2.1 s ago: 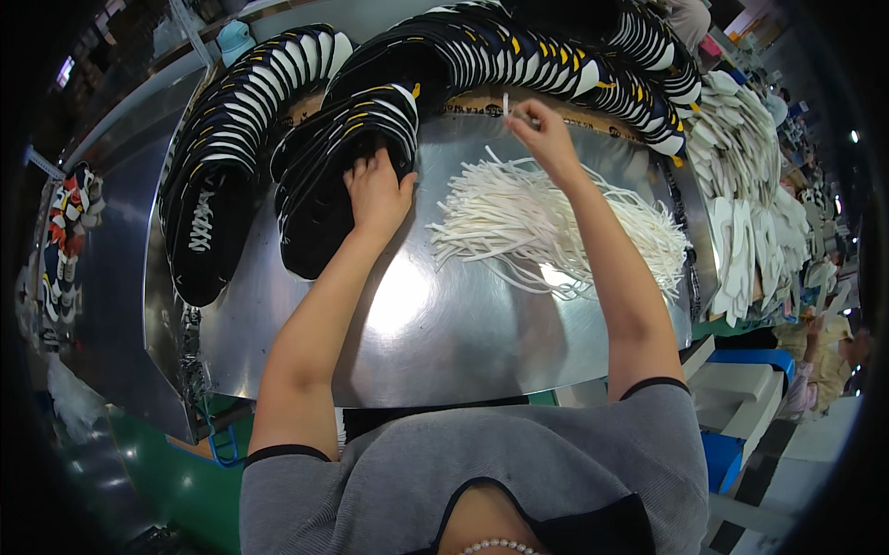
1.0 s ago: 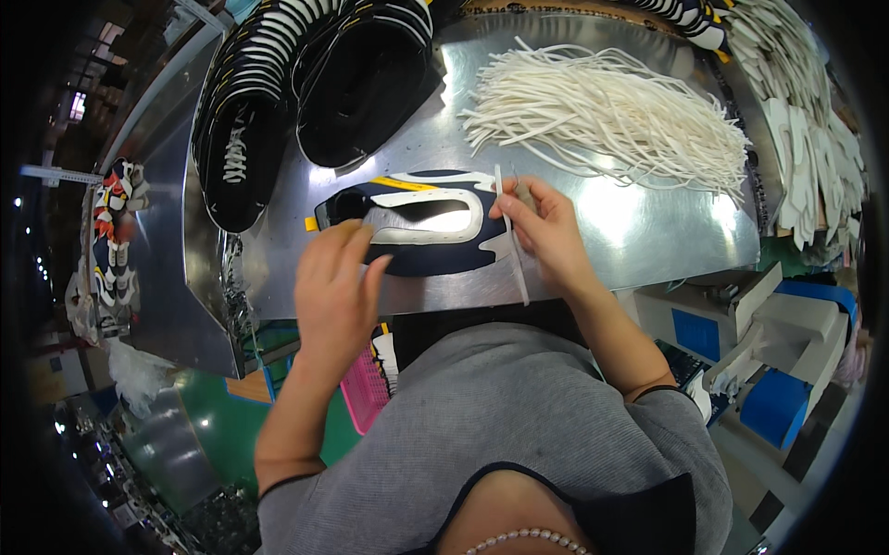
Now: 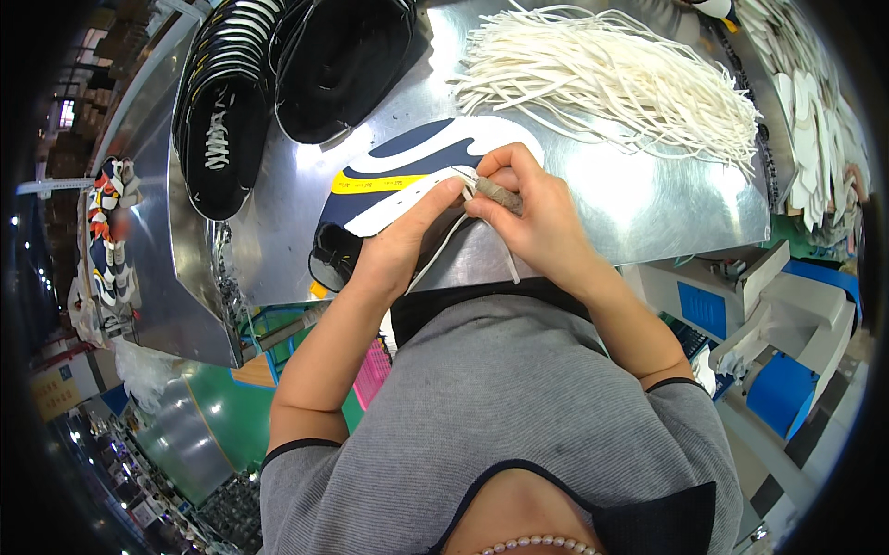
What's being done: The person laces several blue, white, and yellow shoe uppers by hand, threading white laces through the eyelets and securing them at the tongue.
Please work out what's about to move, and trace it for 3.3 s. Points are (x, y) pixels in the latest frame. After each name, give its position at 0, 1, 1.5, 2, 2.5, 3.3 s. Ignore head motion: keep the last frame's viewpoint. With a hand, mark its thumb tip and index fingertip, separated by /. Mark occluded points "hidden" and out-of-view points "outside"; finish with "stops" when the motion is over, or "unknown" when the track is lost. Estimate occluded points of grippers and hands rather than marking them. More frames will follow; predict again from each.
navy, white and yellow shoe upper: (414, 191) (422, 196) (407, 176) (369, 130) (419, 189) (430, 186)
white shoelace: (458, 228) (460, 235) (457, 221) (442, 180) (495, 244) (495, 193)
lacing hook with wrapped handle: (496, 193) (561, 167) (536, 138) (494, 267) (531, 190) (504, 216)
left hand: (451, 182)/(460, 172) (439, 211)/(451, 204) (441, 225)/(438, 203) (388, 152)/(370, 127) (433, 219)/(429, 199) (463, 189)/(446, 190)
right hand: (473, 204)/(486, 174) (546, 185)/(546, 159) (496, 148)/(507, 127) (467, 284)/(482, 281) (493, 203)/(489, 188) (495, 219)/(501, 215)

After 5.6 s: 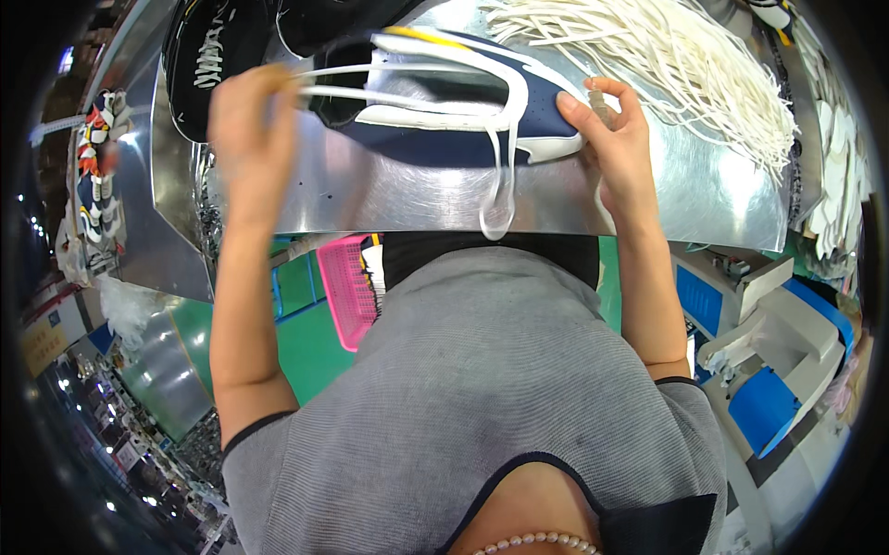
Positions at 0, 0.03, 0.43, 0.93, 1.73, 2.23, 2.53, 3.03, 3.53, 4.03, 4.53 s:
navy, white and yellow shoe upper: (447, 100) (450, 107) (453, 108) (447, 109) (460, 109) (448, 110) (449, 103) (447, 116) (457, 116) (455, 123) (459, 123)
white shoelace: (417, 103) (390, 105) (367, 117) (462, 104) (478, 114) (496, 119) (511, 119) (501, 137) (508, 138) (508, 151) (516, 145)
lacing hook with wrapped handle: (601, 108) (606, 109) (596, 116) (511, 82) (539, 122) (603, 107) (542, 92) (524, 108) (546, 119) (547, 91) (547, 66)
left hand: (283, 90)/(281, 81) (249, 99)/(248, 89) (271, 135)/(273, 131) (410, 90)/(414, 90) (448, 80)/(452, 77) (415, 104)/(420, 101) (480, 99)/(482, 83) (490, 92)/(470, 121) (486, 108)/(477, 95) (474, 116)/(475, 121) (496, 129)/(488, 104)
right hand: (557, 100)/(581, 87) (563, 100)/(587, 84) (562, 103)/(580, 98) (493, 104)/(515, 84) (500, 126)/(522, 127) (566, 107)/(565, 101) (505, 104)/(503, 100) (491, 117)/(507, 84) (522, 115)/(531, 118) (520, 121)/(523, 112) (549, 63)/(538, 64)

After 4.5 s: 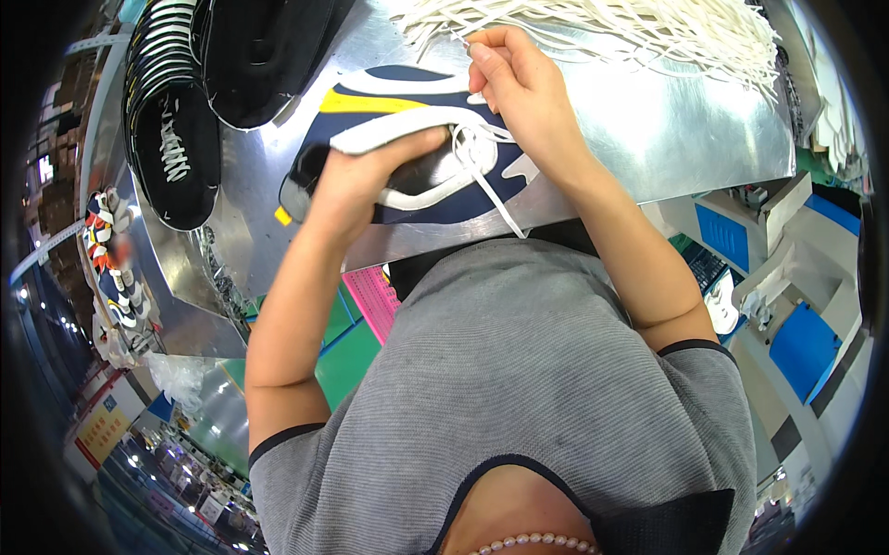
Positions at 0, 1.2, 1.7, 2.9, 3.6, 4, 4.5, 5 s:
navy, white and yellow shoe upper: (407, 146) (406, 138) (399, 150) (420, 153) (417, 147) (425, 141) (422, 141) (430, 138)
white shoelace: (469, 150) (359, 124) (431, 144) (435, 137) (476, 147) (465, 172) (463, 140) (478, 135)
lacing hook with wrapped handle: (479, 55) (454, 28) (455, 67) (467, 72) (514, 162) (502, 220) (496, 120) (516, 175)
left hand: (442, 142)/(432, 116) (252, 211)/(232, 195) (448, 188)/(428, 179) (427, 175)/(416, 88) (429, 184)/(416, 165) (432, 167)/(420, 153) (456, 171)/(432, 155) (462, 164)/(433, 155)
right hand: (478, 52)/(471, 55) (446, 34)/(456, 26) (435, 96)/(427, 51) (449, 81)/(453, 54) (476, 173)/(491, 158) (472, 246)/(475, 244) (461, 134)/(472, 122) (502, 177)/(513, 174)

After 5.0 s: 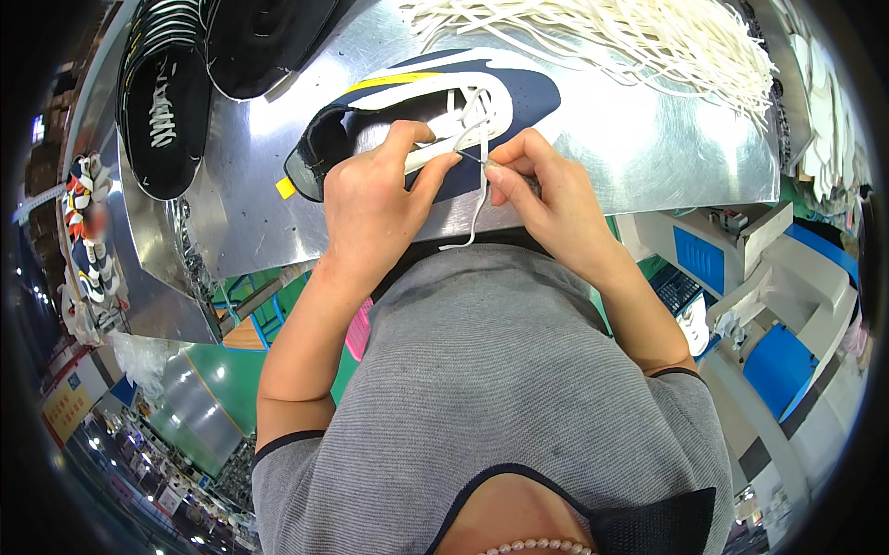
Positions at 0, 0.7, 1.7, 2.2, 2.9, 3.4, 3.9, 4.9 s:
navy, white and yellow shoe upper: (424, 125) (419, 139) (410, 139) (420, 152) (404, 155) (412, 155) (416, 130) (411, 112)
white shoelace: (472, 128) (479, 153) (473, 187) (469, 151) (454, 158) (449, 172) (452, 121) (453, 107)
lacing hook with wrapped handle: (506, 171) (516, 97) (467, 151) (488, 80) (494, 141) (516, 119) (535, 101) (505, 109)
left hand: (452, 155)/(424, 143) (451, 189)/(440, 169) (450, 198)/(442, 188) (456, 208)/(419, 139) (424, 149)/(388, 115) (411, 159)/(396, 110) (376, 144)/(370, 108) (439, 150)/(425, 113)
right hand: (492, 171)/(502, 169) (489, 106)/(494, 101) (461, 166)/(447, 144) (444, 104)/(441, 93) (471, 138)/(481, 130) (446, 142)/(442, 114) (503, 93)/(517, 84) (464, 117)/(464, 105)

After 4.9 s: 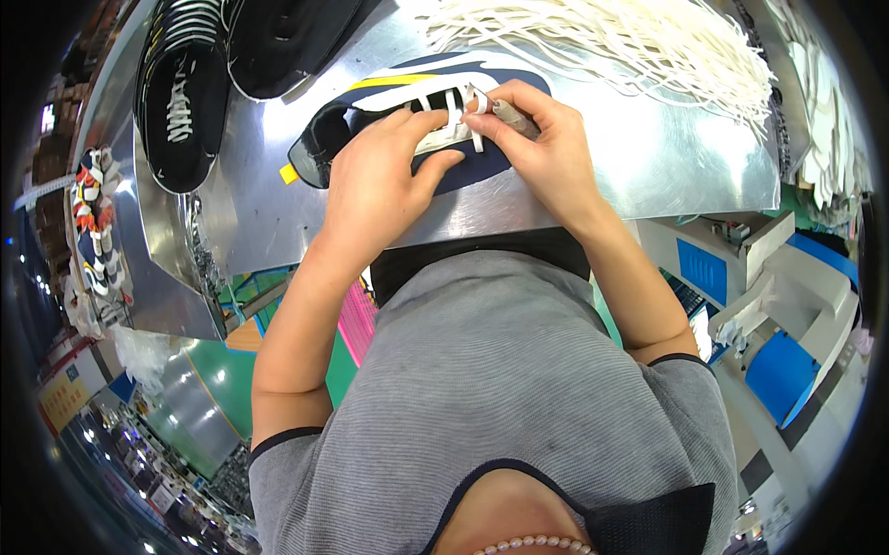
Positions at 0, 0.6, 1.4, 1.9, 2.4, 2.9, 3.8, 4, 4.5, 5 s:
navy, white and yellow shoe upper: (424, 119) (420, 118) (423, 127) (410, 143) (428, 142) (408, 150) (409, 149) (410, 146) (412, 144) (417, 137)
white shoelace: (464, 115) (470, 115) (464, 131) (449, 179) (461, 142) (450, 148) (452, 150) (456, 151) (458, 147) (453, 139)
lacing hook with wrapped handle: (513, 118) (528, 147) (503, 160) (460, 139) (466, 117) (473, 94) (478, 92) (501, 130) (499, 129) (537, 94)
left hand: (449, 156)/(437, 120) (464, 142)/(440, 131) (455, 168)/(441, 156) (433, 184)/(434, 174) (446, 179)/(438, 168) (441, 125)/(403, 100) (446, 127)/(414, 97) (444, 131)/(414, 98) (433, 136)/(403, 98) (426, 132)/(403, 84)
right hand: (474, 125)/(474, 114) (492, 147)/(502, 125) (480, 168)/(498, 148) (464, 155)/(456, 138) unknown

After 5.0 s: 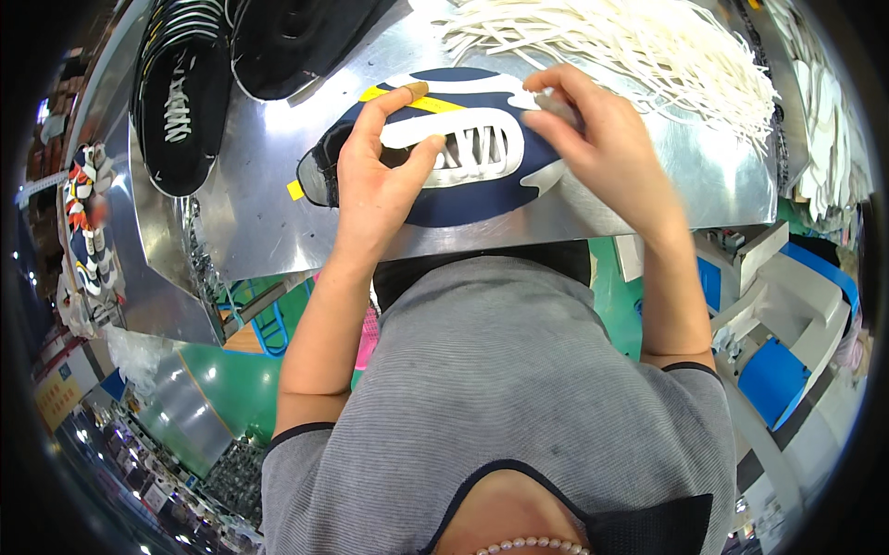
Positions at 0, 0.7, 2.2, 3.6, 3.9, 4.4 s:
navy, white and yellow shoe upper: (433, 147) (441, 154) (448, 143) (459, 137) (449, 132) (462, 157)
white shoelace: (469, 150) (456, 152) (477, 127) (491, 126) (483, 123) (507, 154)
lacing hook with wrapped handle: (557, 110) (489, 158) (530, 158) (529, 194) (531, 151) (530, 80)
left hand: (444, 143)/(419, 91) (456, 150)/(432, 88) (444, 175)/(437, 149) (472, 174)/(451, 152) (476, 198)/(467, 172) (467, 197)/(470, 143)
right hand: (529, 118)/(524, 103) (484, 164)/(469, 143) (494, 169)/(492, 166) (503, 190)/(516, 184) (476, 170)/(487, 173) (517, 83)/(511, 78)

